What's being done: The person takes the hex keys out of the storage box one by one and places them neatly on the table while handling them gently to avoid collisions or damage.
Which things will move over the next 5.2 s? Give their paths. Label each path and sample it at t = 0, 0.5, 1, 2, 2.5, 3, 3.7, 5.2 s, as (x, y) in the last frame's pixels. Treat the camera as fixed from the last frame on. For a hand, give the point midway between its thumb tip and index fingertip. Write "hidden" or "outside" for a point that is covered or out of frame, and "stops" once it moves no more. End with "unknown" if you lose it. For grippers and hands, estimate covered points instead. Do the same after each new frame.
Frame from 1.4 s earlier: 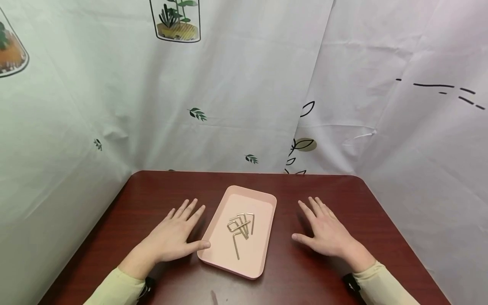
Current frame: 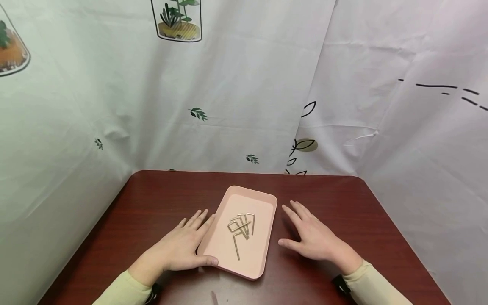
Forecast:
right hand: (279, 225) (271, 225) (264, 224) (249, 221) (246, 222) (249, 224) stops

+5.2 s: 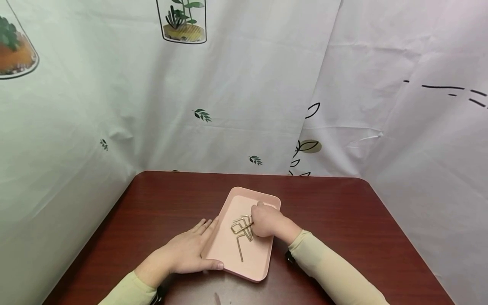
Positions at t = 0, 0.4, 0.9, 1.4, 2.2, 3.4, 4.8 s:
L-shaped metal hex key: hidden hidden hidden hidden (258, 216) (274, 208) (298, 210)
right hand: (253, 225) (255, 223) (255, 222) (255, 221) (257, 218) (272, 210) (294, 211)

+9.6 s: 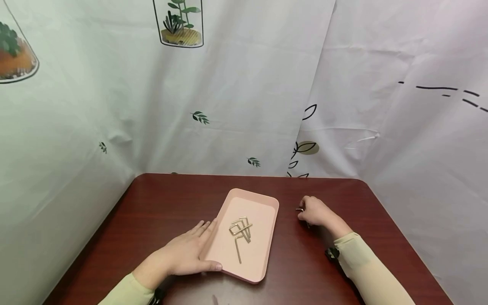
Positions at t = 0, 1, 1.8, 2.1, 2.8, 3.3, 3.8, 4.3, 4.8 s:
right hand: (300, 213) (294, 206) (274, 211) (266, 213) (255, 221) (249, 225) (245, 229) (241, 232) (238, 232)

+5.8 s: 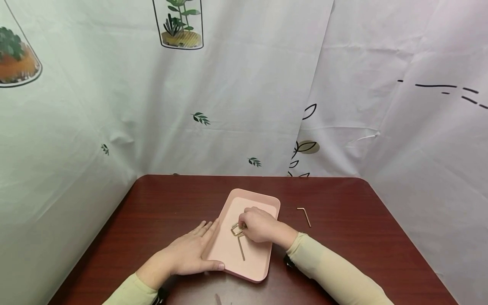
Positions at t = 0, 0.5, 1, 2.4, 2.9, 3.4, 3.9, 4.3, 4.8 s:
L-shaped metal hex key: (242, 231) (243, 232) (243, 232) (249, 220) (256, 217) (267, 211) (278, 208) (286, 205) (296, 203)
right hand: (241, 234) (242, 235) (241, 234) (247, 225) (256, 221) (268, 215) (279, 211) (286, 208) (296, 207)

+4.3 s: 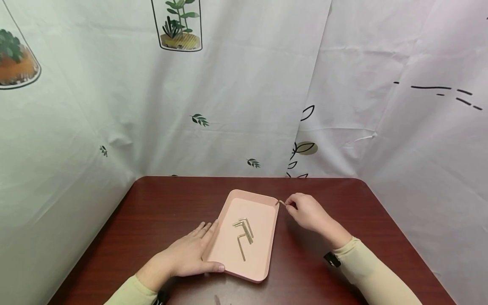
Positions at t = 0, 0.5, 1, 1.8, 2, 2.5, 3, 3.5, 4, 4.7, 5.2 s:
L-shaped metal hex key: (285, 205) (295, 204) (304, 204) (315, 208) (315, 210) (316, 212) (317, 214) (316, 214) (317, 214) (318, 220) (318, 220)
right hand: (285, 208) (294, 207) (305, 208) (319, 214) (320, 215) (320, 218) (320, 220) (321, 222) (319, 222) (315, 214) (304, 201)

